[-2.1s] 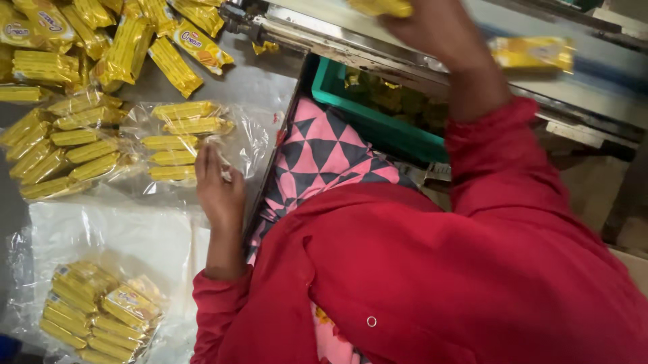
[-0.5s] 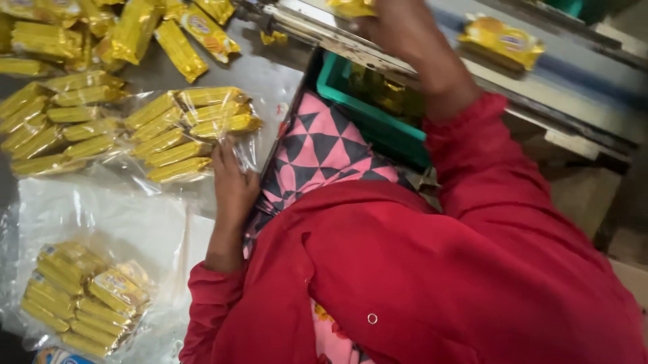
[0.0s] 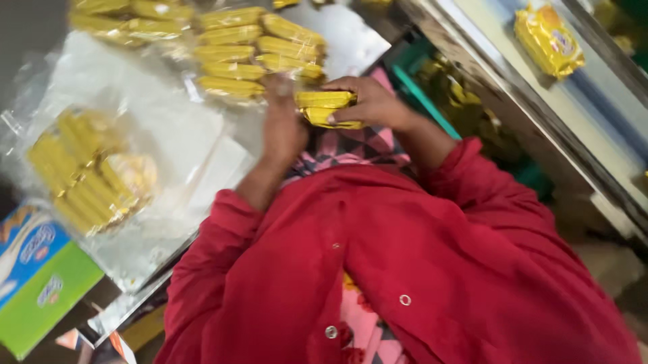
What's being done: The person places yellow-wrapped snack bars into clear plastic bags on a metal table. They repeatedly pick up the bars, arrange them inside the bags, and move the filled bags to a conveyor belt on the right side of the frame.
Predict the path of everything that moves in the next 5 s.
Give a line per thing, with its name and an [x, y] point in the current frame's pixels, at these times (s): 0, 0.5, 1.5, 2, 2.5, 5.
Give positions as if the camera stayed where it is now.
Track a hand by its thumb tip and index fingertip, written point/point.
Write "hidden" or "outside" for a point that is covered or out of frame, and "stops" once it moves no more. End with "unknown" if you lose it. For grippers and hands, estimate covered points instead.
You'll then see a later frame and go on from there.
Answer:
clear plastic bag: [258, 56] [246, 67] outside stops
clear plastic bag: hidden hidden [187, 93] [201, 90] [232, 80] [205, 56]
bunch of yellow snack bars: [292, 45] [301, 36] hidden hidden hidden hidden
bunch of yellow snack bars: [327, 108] [280, 75] hidden hidden hidden hidden
bunch of yellow snack bars: hidden hidden hidden hidden outside [243, 41]
left hand: [298, 115]/[291, 78] [314, 120]/[320, 90] [229, 118]/[222, 110] [257, 109]/[239, 115] [273, 109]/[257, 111] [252, 117]/[239, 87]
right hand: [338, 116]/[331, 86] [317, 94]/[313, 70] [432, 26]/outside unknown

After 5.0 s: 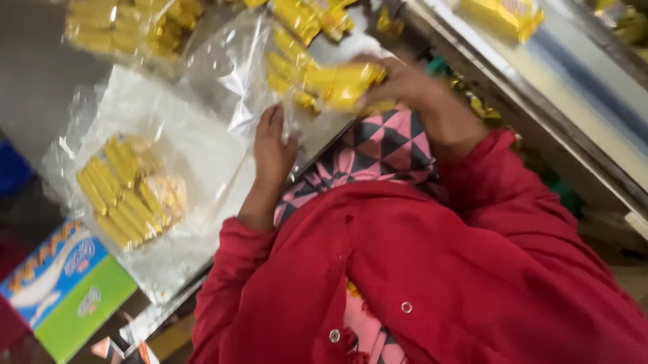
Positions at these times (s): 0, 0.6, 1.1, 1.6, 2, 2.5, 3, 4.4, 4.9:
clear plastic bag: [253, 76] [276, 64] [286, 77] [297, 80] [269, 79] [264, 60] [256, 66] [194, 24] [194, 24]
bunch of yellow snack bars: [289, 63] [280, 41] [281, 53] [281, 53] [281, 53] [281, 53] [281, 53] hidden hidden
bunch of yellow snack bars: [342, 85] [289, 80] [271, 85] [271, 85] [271, 85] [271, 85] [271, 85] hidden hidden
bunch of yellow snack bars: hidden hidden [529, 11] [461, 28] [319, 90] [294, 58] [295, 67] hidden hidden
bunch of yellow snack bars: hidden hidden hidden hidden hidden hidden outside [198, 48] [198, 48]
left hand: [292, 133]/[282, 105] [306, 125]/[311, 95] [305, 127]/[303, 98] [310, 130]/[306, 92] [316, 138]/[323, 102] [309, 131]/[307, 98] [298, 132]/[284, 99] [308, 136]/[298, 131] [287, 114]/[289, 109]
right hand: [367, 94]/[356, 74] [338, 112]/[334, 89] [508, 16]/outside [463, 60]/[474, 11] [329, 104]/[338, 79] [324, 86]/[329, 67] [500, 4]/outside [416, 45]/[422, 13] unknown

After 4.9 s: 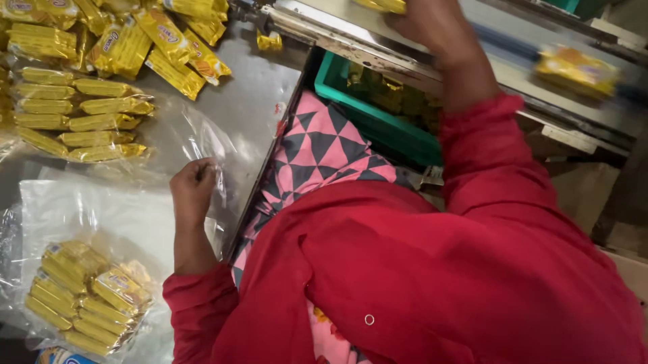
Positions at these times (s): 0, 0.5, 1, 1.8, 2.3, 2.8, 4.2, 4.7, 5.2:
clear plastic bag: [192, 147] [210, 148] [186, 164] [194, 129] [197, 129] [203, 132] [190, 128] [197, 133] [194, 127]
bunch of yellow snack bars: hidden hidden [142, 178] [109, 195] [126, 138] stops
bunch of yellow snack bars: hidden hidden hidden hidden hidden [303, 31] [159, 153] stops
left hand: [211, 169]/[211, 164] [218, 168]/[214, 165] [173, 183]/[165, 174] [198, 178]/[187, 156] [221, 176]/[208, 155] [208, 175]/[201, 164] [217, 175]/[206, 145] [210, 180]/[196, 149] [221, 183]/[204, 149]

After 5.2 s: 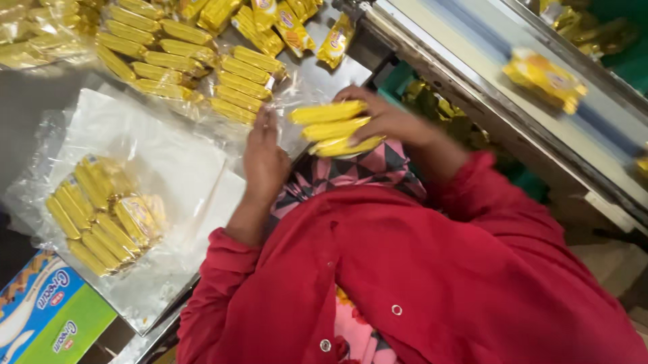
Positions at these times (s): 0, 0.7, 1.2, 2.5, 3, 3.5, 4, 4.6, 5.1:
clear plastic bag: [258, 93] [255, 90] [255, 92] [112, 43] stops
clear plastic bag: hidden hidden hidden [216, 99] [235, 90] [238, 91] [211, 97] [227, 99] [273, 79]
bunch of yellow snack bars: [336, 128] [291, 88] [291, 88] hidden hidden hidden hidden hidden hidden
bunch of yellow snack bars: hidden hidden [479, 38] hidden [136, 62] [136, 62] [136, 62] hidden hidden
bunch of yellow snack bars: hidden hidden hidden hidden hidden [423, 9] [262, 92] [243, 118] [270, 74]
left hand: [276, 152]/[273, 115] [297, 148]/[289, 113] [287, 147]/[277, 116] [266, 140]/[257, 133] [267, 132]/[261, 130] [271, 129]/[266, 126] [224, 130]/[221, 119] [259, 138]/[256, 114] [286, 137]/[279, 110]

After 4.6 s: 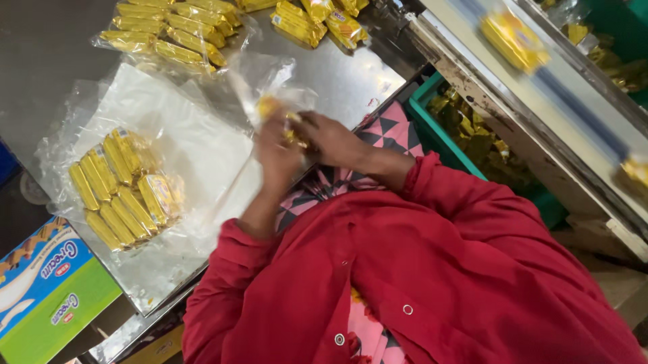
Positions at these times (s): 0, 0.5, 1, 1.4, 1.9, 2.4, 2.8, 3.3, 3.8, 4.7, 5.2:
clear plastic bag: [268, 101] [312, 86] [312, 88] [319, 90] [300, 101] [288, 95] [288, 95] [282, 97] [273, 99] [299, 86] [304, 91]
bunch of yellow snack bars: [283, 121] [311, 81] [317, 87] [317, 87] [291, 84] [282, 81] [282, 81] [282, 81] [282, 81] hidden hidden
bunch of yellow snack bars: hidden hidden [438, 7] [417, 52] [283, 118] [262, 110] [262, 110] [262, 110] [262, 110] hidden hidden
bunch of yellow snack bars: hidden hidden hidden hidden hidden [483, 31] [501, 35] [405, 74] [332, 104] [327, 86] [325, 89]
left hand: [294, 142]/[295, 118] [317, 143]/[313, 116] [326, 136]/[312, 112] [312, 139]/[314, 116] [338, 148]/[345, 123] [304, 149]/[307, 120] [307, 148]/[308, 120] [304, 154]/[306, 126] [301, 153]/[293, 117] [322, 146]/[325, 124] [324, 150]/[321, 115]
right hand: [309, 147]/[291, 111] [327, 110]/[334, 101] [439, 21]/outside [425, 88]/[423, 43] [319, 121]/[314, 107] [481, 51]/[499, 14] [513, 62]/[537, 15] unknown

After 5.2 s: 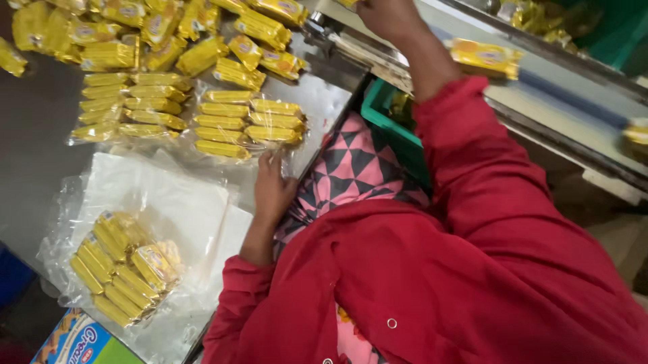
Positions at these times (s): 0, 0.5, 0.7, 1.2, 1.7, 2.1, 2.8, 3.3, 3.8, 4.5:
clear plastic bag: [248, 126] [240, 126] [228, 127] [196, 130] hidden hidden [55, 122] stops
clear plastic bag: hidden hidden hidden hidden hidden [168, 231] [192, 173] [199, 163] [208, 159] [183, 179]
bunch of yellow snack bars: hidden [308, 149] [275, 137] [222, 131] hidden hidden hidden hidden hidden hidden
bunch of yellow snack bars: hidden hidden hidden hidden [251, 75] [259, 109] [257, 93] [316, 67] [297, 110] [274, 159]
left hand: [288, 173]/[276, 142] [287, 178]/[270, 151] [291, 174]/[283, 148] [275, 191]/[254, 179] [236, 204]/[219, 192] [160, 247]/[161, 243] [259, 177]/[247, 185] [253, 173]/[248, 177] [254, 169]/[254, 166] [243, 187]/[219, 164]

